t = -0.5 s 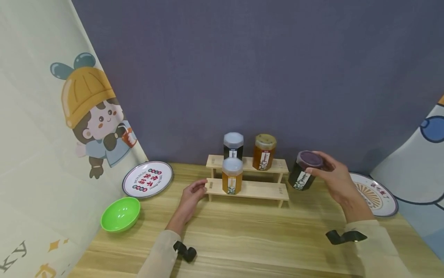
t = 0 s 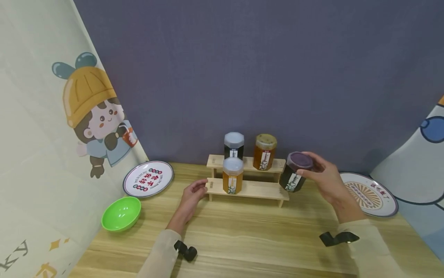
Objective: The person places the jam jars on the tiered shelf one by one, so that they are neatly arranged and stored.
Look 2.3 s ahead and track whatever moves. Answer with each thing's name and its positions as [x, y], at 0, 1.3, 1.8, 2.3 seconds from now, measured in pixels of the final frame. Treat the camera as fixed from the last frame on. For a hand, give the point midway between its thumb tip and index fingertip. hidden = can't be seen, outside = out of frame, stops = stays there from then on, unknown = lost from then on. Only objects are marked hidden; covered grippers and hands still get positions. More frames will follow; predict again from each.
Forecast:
dark jam jar with purple lid: [296, 171] [268, 179] stops
right hand: [303, 162] [273, 171] [273, 171] [277, 173]

